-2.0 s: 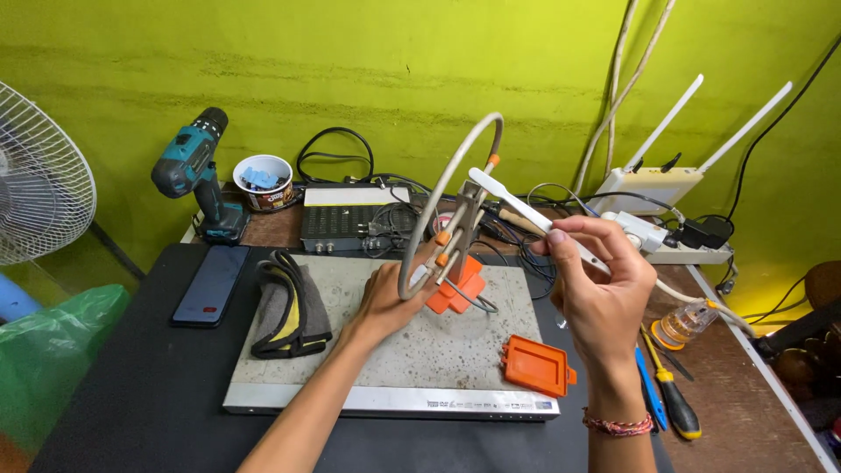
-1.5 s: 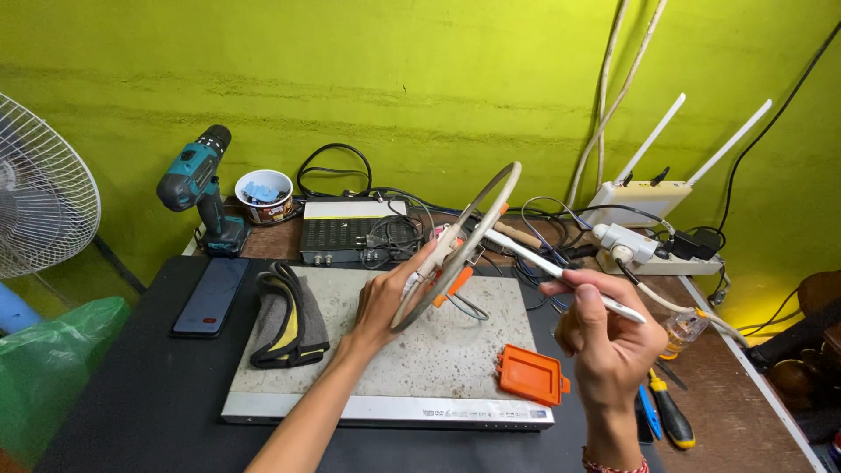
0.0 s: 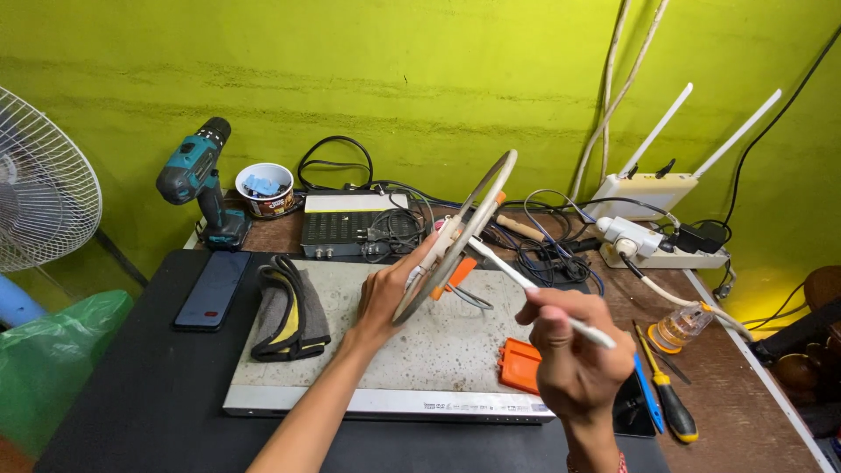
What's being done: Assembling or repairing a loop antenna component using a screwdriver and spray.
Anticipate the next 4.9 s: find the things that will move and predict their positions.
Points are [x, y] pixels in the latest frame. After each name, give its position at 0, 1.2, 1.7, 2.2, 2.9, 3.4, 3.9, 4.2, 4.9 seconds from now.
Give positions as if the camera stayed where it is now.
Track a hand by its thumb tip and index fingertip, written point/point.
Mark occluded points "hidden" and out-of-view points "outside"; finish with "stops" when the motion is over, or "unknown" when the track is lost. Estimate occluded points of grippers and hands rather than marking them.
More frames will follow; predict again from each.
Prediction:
loop antenna with orange housing: [455, 243] [456, 246] [455, 252] [455, 251] [453, 244] [450, 246] [456, 254] [483, 242] [493, 252]
white toothbrush: [539, 292] [530, 307] [588, 289] [574, 287] [501, 290] hidden hidden hidden [529, 313]
small clear spray bottle: [411, 280] [412, 280] [411, 283] [412, 281] [407, 278] [408, 282] [408, 286] [361, 326] [456, 372]
left hand: [430, 280]/[435, 231] [428, 276]/[432, 233] [427, 275]/[434, 237] [426, 274]/[433, 235] [428, 274]/[433, 232] [421, 278]/[426, 247] [427, 285]/[437, 236] [400, 302]/[397, 301] [438, 301]/[469, 334]
right hand: [550, 310]/[538, 296] [519, 320]/[527, 313] [624, 313]/[602, 298] [593, 313]/[577, 302] [476, 305]/[495, 290] [467, 286]/[493, 252] [456, 273]/[459, 248] [476, 257]/[481, 246] [476, 264]/[495, 241]

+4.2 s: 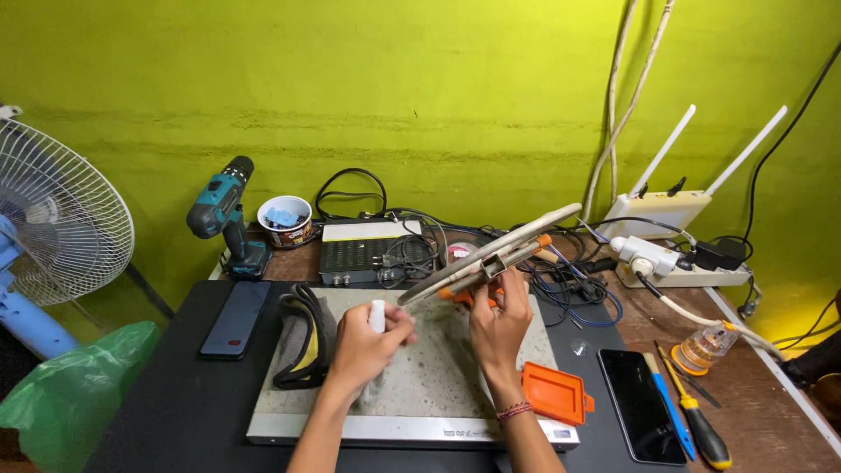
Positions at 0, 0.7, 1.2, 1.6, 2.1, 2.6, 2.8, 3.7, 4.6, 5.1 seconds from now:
loop antenna with orange housing: [489, 263] [499, 272] [491, 276] [490, 279] [490, 279] [487, 280] [489, 280] [491, 281] [501, 281] [507, 280]
small clear spray bottle: [373, 348] [462, 390] [459, 370] [466, 358] [470, 347] hidden hidden [458, 350] [479, 336] [483, 329]
left hand: [411, 323]/[408, 322] [443, 321]/[474, 352] [448, 306]/[470, 374] [463, 305]/[471, 365] [468, 304]/[475, 354] [476, 300]/[477, 343] [474, 301]/[475, 343] [495, 330]/[472, 332] [518, 325]/[501, 290] [512, 313]/[506, 289]
right hand: [482, 277]/[487, 266] [482, 284]/[500, 261] [481, 292]/[495, 266] [479, 288]/[494, 269] [478, 288]/[493, 269] [475, 291]/[490, 272] [476, 290]/[489, 271] [479, 291]/[493, 270] [480, 290]/[501, 269] [497, 297]/[535, 268]

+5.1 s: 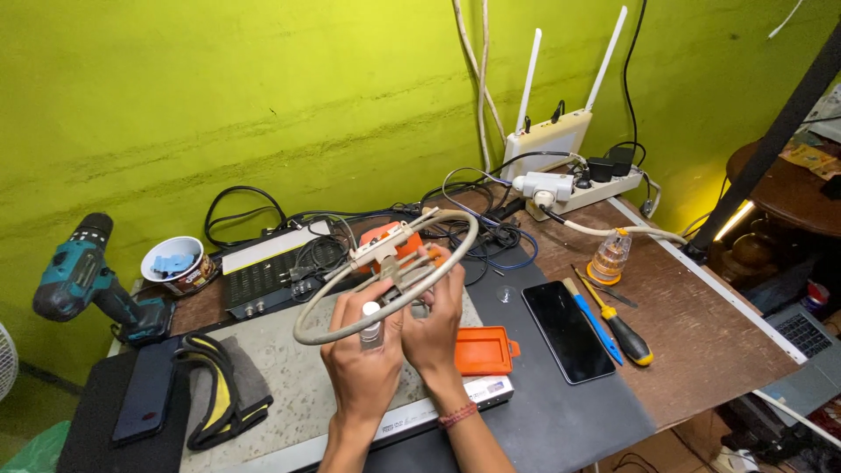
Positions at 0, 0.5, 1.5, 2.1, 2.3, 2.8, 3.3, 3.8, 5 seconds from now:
loop antenna with orange housing: [392, 269] [420, 273] [405, 271] [389, 278] [385, 281] [378, 280] [382, 280] stops
small clear spray bottle: [372, 331] [399, 336] [383, 338] [376, 342] [378, 342] [384, 341] stops
dark metal tweezers: [618, 296] hidden hidden [502, 304] [450, 329] [417, 348] [417, 354] [424, 353] [417, 348]
left hand: [399, 304]/[385, 282] [429, 303]/[409, 285] [415, 304]/[393, 290] [406, 312]/[385, 290] [407, 314]/[387, 290] [408, 315]/[390, 289] stops
right hand: [393, 287]/[421, 246] [594, 297]/[600, 280] [614, 298]/[610, 295] [524, 320]/[528, 307] [480, 342]/[483, 316] [448, 341]/[453, 324] [443, 339]/[449, 326] [456, 340]/[460, 328] [443, 339]/[447, 328]

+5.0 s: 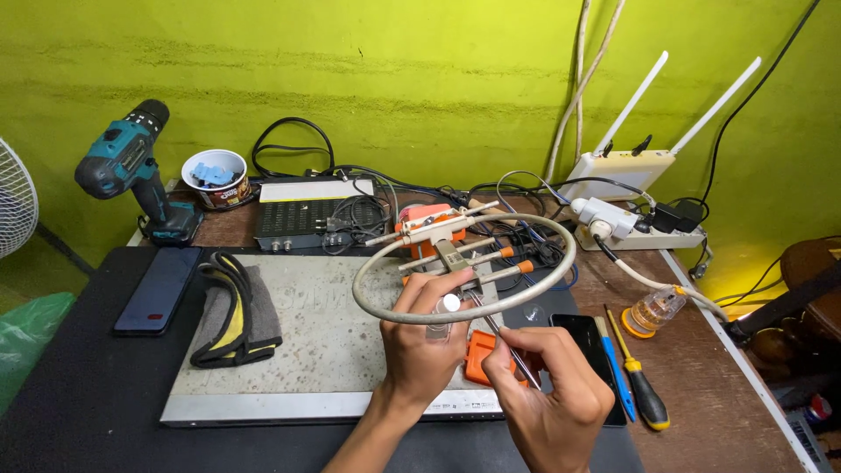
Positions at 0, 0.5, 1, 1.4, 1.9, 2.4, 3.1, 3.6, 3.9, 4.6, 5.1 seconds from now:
small clear spray bottle: [440, 323] [441, 321] [437, 318] [430, 314] [434, 313] [430, 310] [424, 307] [423, 307] [422, 304] [432, 304] [430, 304]
dark metal tweezers: [513, 349] [513, 350] [513, 347] [511, 337] [499, 331] [507, 330] [493, 312] [485, 316] [481, 315] [497, 318] [493, 308]
left hand: [471, 304]/[467, 272] [471, 303]/[467, 270] [467, 298]/[464, 267] [464, 297]/[456, 267] [464, 296]/[458, 263] [468, 296]/[458, 263] [464, 289]/[452, 259] [461, 286]/[451, 257] [463, 286]/[451, 258] stops
right hand: [502, 341]/[513, 331] [501, 340]/[512, 332] [505, 338]/[513, 329] [506, 334]/[513, 326] [485, 323]/[500, 312] [502, 329]/[510, 318] [503, 320]/[504, 322] [496, 329]/[501, 330] [489, 326]/[495, 328] [479, 307]/[493, 293] [496, 314]/[496, 309]

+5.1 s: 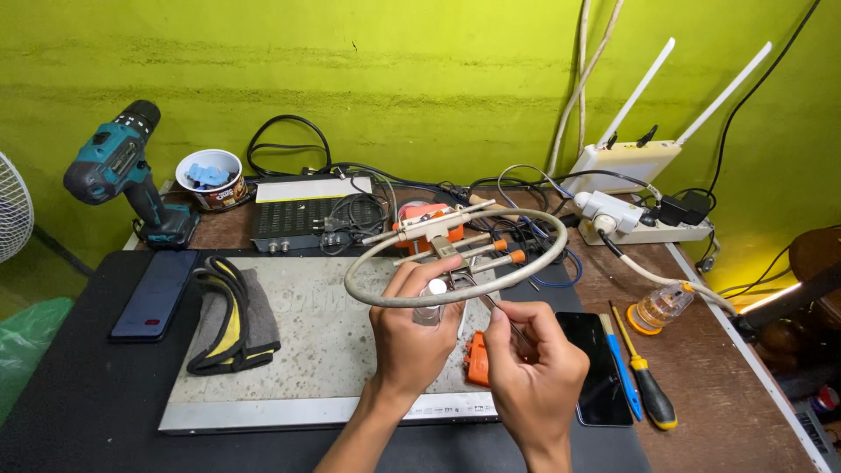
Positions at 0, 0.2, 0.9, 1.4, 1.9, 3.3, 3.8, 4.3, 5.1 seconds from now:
dark metal tweezers: [494, 310] [492, 309] [489, 306] [488, 306] [483, 303] [481, 335] [478, 333] [478, 336] [491, 338]
right hand: [497, 316]/[497, 311] [492, 314]/[492, 312] [497, 312]/[491, 320] [497, 314]/[491, 322] [491, 314]/[490, 312] [470, 322]/[480, 320] [470, 325]/[476, 323] [475, 335]/[481, 329] [487, 336]/[496, 333]

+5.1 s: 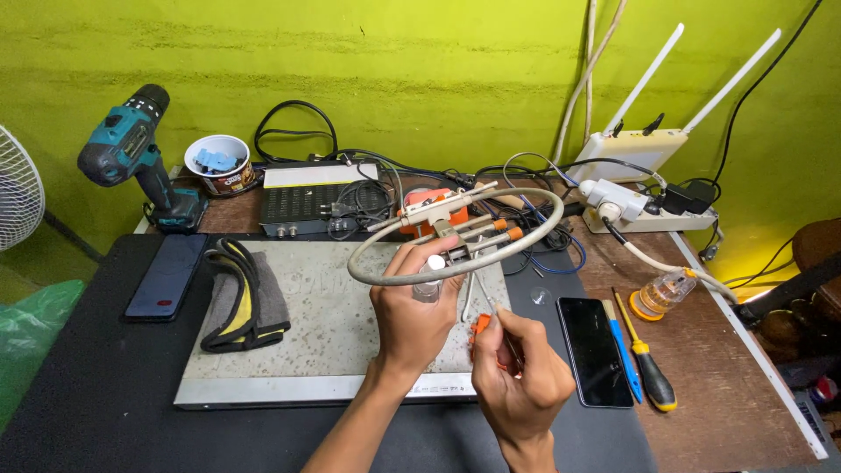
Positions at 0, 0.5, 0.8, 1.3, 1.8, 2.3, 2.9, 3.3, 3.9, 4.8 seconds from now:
right hand: [493, 315]/[501, 312] [490, 301]/[496, 295] [495, 308]/[503, 305] [492, 307]/[497, 304] stops

